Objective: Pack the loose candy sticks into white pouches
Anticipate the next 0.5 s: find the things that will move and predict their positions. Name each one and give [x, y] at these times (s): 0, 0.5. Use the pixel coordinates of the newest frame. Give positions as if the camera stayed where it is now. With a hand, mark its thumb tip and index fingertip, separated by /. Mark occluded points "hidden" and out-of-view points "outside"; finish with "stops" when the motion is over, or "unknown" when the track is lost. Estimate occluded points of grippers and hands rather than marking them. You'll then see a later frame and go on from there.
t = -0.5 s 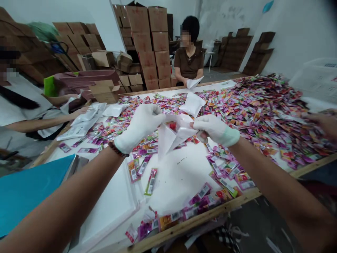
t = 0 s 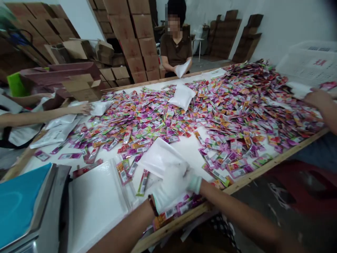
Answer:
left hand: [187, 172]/[186, 173] [175, 165]/[175, 158]

